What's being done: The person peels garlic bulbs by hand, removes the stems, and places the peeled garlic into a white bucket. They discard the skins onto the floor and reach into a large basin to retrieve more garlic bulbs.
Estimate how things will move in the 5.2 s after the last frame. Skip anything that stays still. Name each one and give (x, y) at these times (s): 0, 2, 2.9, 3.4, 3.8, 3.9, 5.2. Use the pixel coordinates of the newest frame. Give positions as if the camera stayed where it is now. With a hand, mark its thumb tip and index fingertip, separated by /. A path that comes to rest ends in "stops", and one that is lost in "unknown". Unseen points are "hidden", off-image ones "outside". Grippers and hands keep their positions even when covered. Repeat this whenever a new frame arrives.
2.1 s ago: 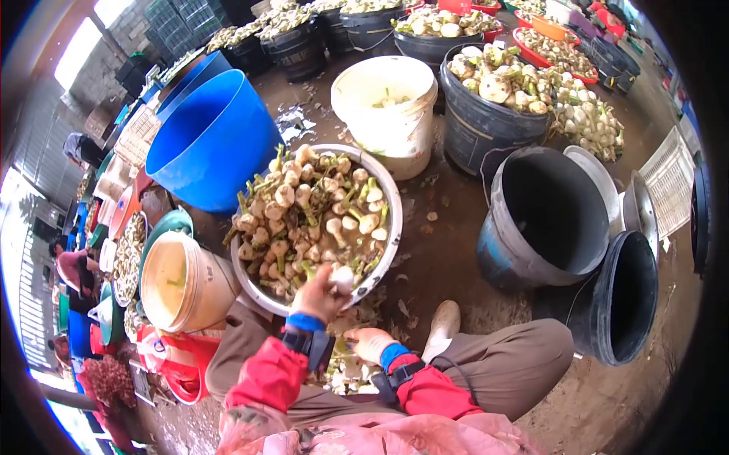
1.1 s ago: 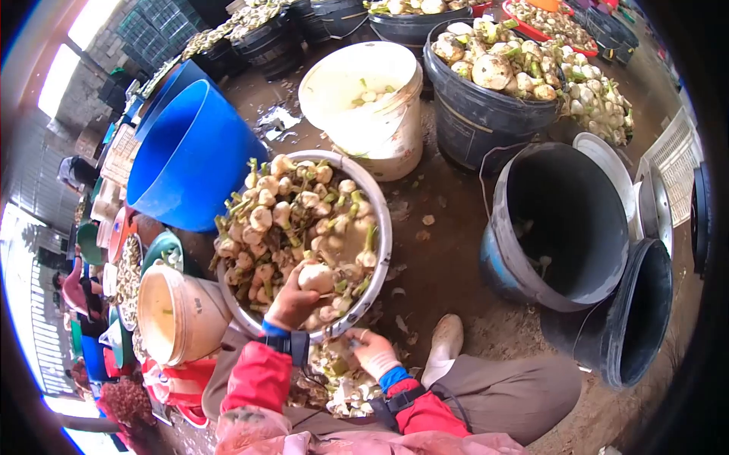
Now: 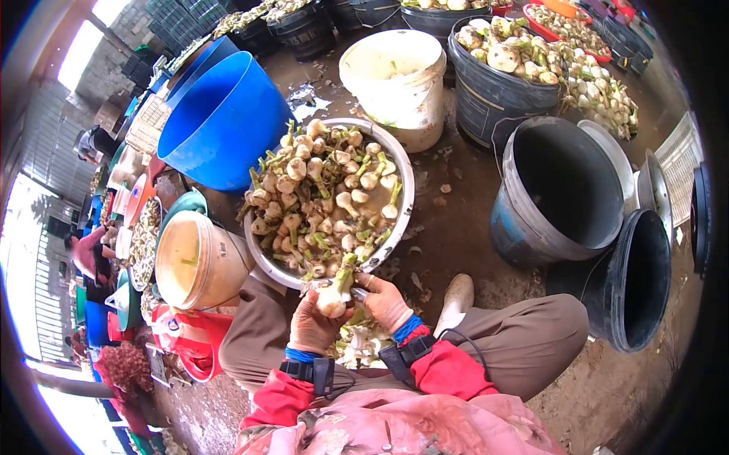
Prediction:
small knife: (359, 293) (387, 280) (354, 301) (372, 292) (332, 330) (335, 338) (356, 320)
large garlic bulb with stem: (333, 300) (353, 327) (331, 299) (292, 300) (319, 311) (301, 302) hidden
left hand: (316, 294)/(328, 283) (367, 347)/(361, 308) (334, 300)/(329, 285) (267, 294)/(290, 286) (300, 296)/(315, 297) (278, 290)/(297, 288) (366, 263)/(367, 253)
right hand: (356, 296)/(349, 277) (387, 281)/(383, 267) (357, 303)/(344, 277) (366, 291)/(359, 277) (331, 332)/(331, 325) (333, 339)/(332, 334) (357, 321)/(355, 316)

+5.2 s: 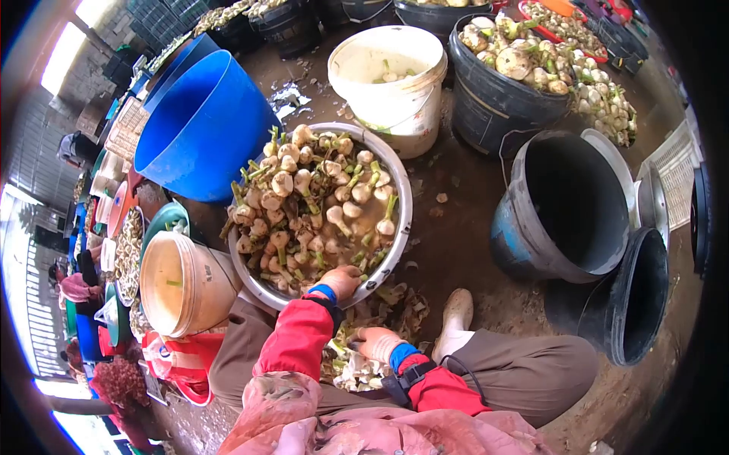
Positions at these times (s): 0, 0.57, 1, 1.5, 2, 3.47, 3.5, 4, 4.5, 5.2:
small knife: (354, 345) (377, 305) (364, 319) (360, 327) (361, 322) hidden hidden (356, 329) (358, 309) (360, 315)
garlic bulb with stem: hidden (346, 294) (352, 329) (343, 332) (345, 328) (326, 167) (330, 133) hidden hidden hidden
garlic bulb with stem: (335, 214) (335, 214) (335, 214) (335, 214) (335, 214) (335, 214) (335, 214) (337, 255) (340, 305) (337, 323)
left hand: (361, 284)/(362, 272) (355, 293)/(355, 280) (359, 343)/(350, 317) (349, 344)/(342, 320) (353, 342)/(332, 306) (280, 186)/(312, 179) (270, 157)/(311, 148) (342, 231)/(350, 221) (354, 317)/(356, 305) (356, 330)/(352, 317)
right hand: (356, 347)/(352, 339) (373, 306)/(373, 289) (359, 320)/(357, 300) (360, 330)/(349, 310) (357, 321)/(353, 305) (360, 356)/(350, 343) (360, 355)/(349, 341) (360, 331)/(352, 319) (357, 310)/(355, 289) (344, 321)/(338, 305)

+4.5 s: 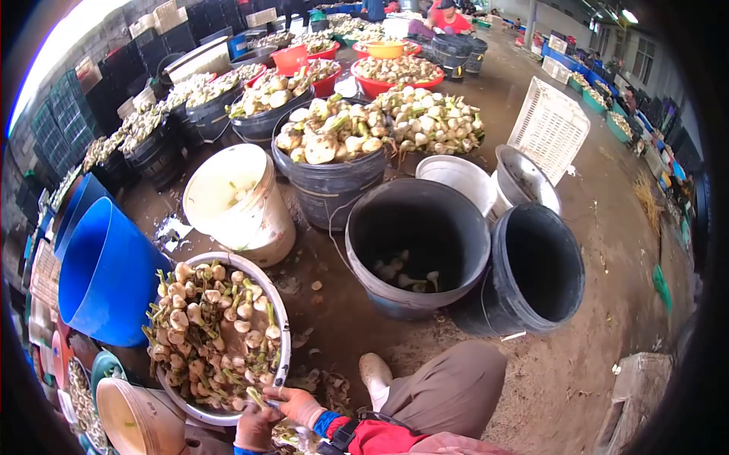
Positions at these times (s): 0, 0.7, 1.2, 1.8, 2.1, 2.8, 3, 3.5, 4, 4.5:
small knife: (273, 403) (273, 407) (273, 410) (277, 411) (278, 414) (287, 431) (289, 435) (285, 413) (273, 403) (282, 407)
garlic bulb with stem: (261, 405) (269, 419) (255, 415) (268, 418) (267, 426) (231, 365) (179, 230) hidden hidden hidden
garlic bulb with stem: (241, 325) (241, 325) (241, 325) (241, 325) (241, 325) (241, 325) (241, 325) (249, 326) (258, 411) (272, 418)
left hand: (269, 410)/(269, 400) (278, 420)/(270, 411) (241, 421)/(243, 408) (249, 420)/(251, 416) (239, 424)/(249, 426) (212, 375)/(218, 367) (152, 280)/(174, 269) (249, 328)/(250, 324) (265, 417)/(255, 399) (285, 422)/(260, 406)
right hand: (273, 404)/(263, 388) (271, 416)/(261, 405) (268, 412)/(258, 402) (270, 411)/(260, 399) (273, 415)/(261, 401) (310, 442)/(294, 443) (297, 434)/(291, 429) (287, 414)/(282, 409) (270, 404)/(266, 392) (288, 411)/(273, 400)

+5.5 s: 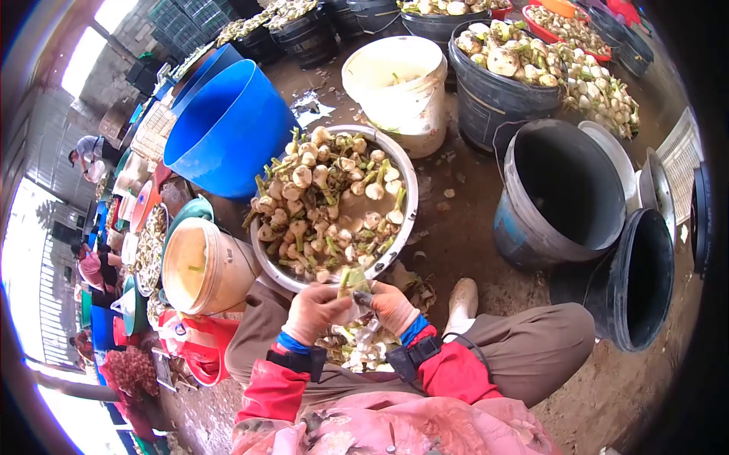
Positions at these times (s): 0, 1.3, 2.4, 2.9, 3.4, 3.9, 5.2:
small knife: (362, 298) hidden (361, 280) (362, 285) (363, 290) stops
garlic bulb with stem: hidden hidden (350, 289) (357, 298) (358, 306) (350, 306) (341, 280)
left hand: (346, 301)/(343, 296) (374, 176)/(369, 170) (357, 294)/(356, 277) (373, 314)/(365, 286) (361, 310)/(354, 286) (366, 317)/(329, 280) (324, 281)/(318, 272)
right hand: (359, 292)/(353, 283) (366, 307)/(362, 297) (357, 284)/(351, 274) (356, 288)/(354, 275) (368, 298)/(362, 286) (360, 296)/(357, 285) (379, 291)/(363, 260)

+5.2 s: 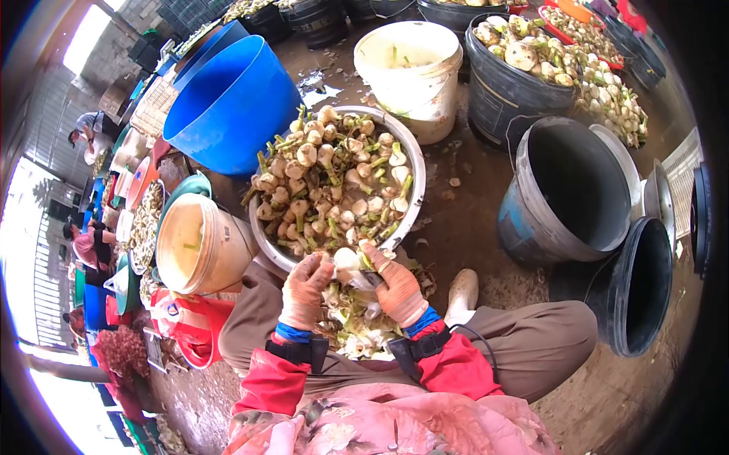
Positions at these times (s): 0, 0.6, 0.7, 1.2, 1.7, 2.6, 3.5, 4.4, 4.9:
small knife: (371, 276) (386, 268) (377, 276) (377, 288) (377, 297) (363, 295) hidden (371, 274) (385, 266)
garlic bulb with stem: (345, 264) (365, 276) (356, 272) (345, 284) (306, 270) hidden hidden hidden hidden
garlic bulb with stem: hidden hidden hidden hidden hidden hidden (363, 286) (349, 277) (354, 275)
left hand: (327, 264)/(321, 254) (341, 284)/(339, 273) (352, 287)/(349, 277) (320, 278)/(334, 276) (276, 273)/(290, 275) (320, 155)/(306, 152) (372, 304)/(361, 273) (359, 286)/(343, 259) (339, 275)/(335, 266)
right hand: (384, 277)/(371, 244) (384, 268)/(382, 241) (378, 273)/(373, 248) (370, 296)/(360, 278) (374, 301)/(364, 286) (367, 295)/(360, 286) (366, 282)/(364, 270) (369, 277)/(364, 262) (380, 264)/(372, 249)

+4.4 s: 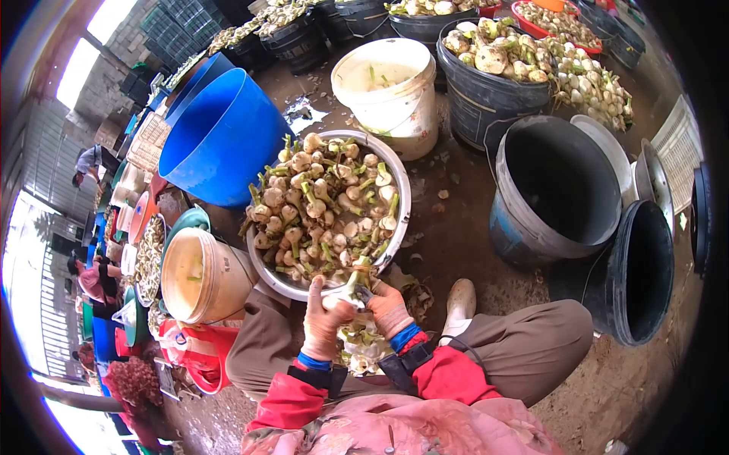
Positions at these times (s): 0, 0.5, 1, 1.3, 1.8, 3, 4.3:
small knife: (362, 293) (373, 285) (390, 272) (402, 264) (378, 287) (340, 316) (367, 336)
garlic bulb with stem: (341, 298) (345, 296) (347, 296) (310, 273) (305, 294) (340, 310) hidden
left hand: (349, 306)/(333, 282) (330, 297)/(327, 288) (332, 287)/(341, 285) (291, 278)/(295, 282) (287, 296)/(291, 303) (310, 305)/(316, 306) (297, 254)/(300, 251)
right hand: (361, 297)/(355, 283) (367, 284)/(360, 270) (358, 318)/(352, 307) (391, 264)/(395, 237) (379, 286)/(379, 264) (337, 322)/(341, 287) (367, 336)/(360, 326)

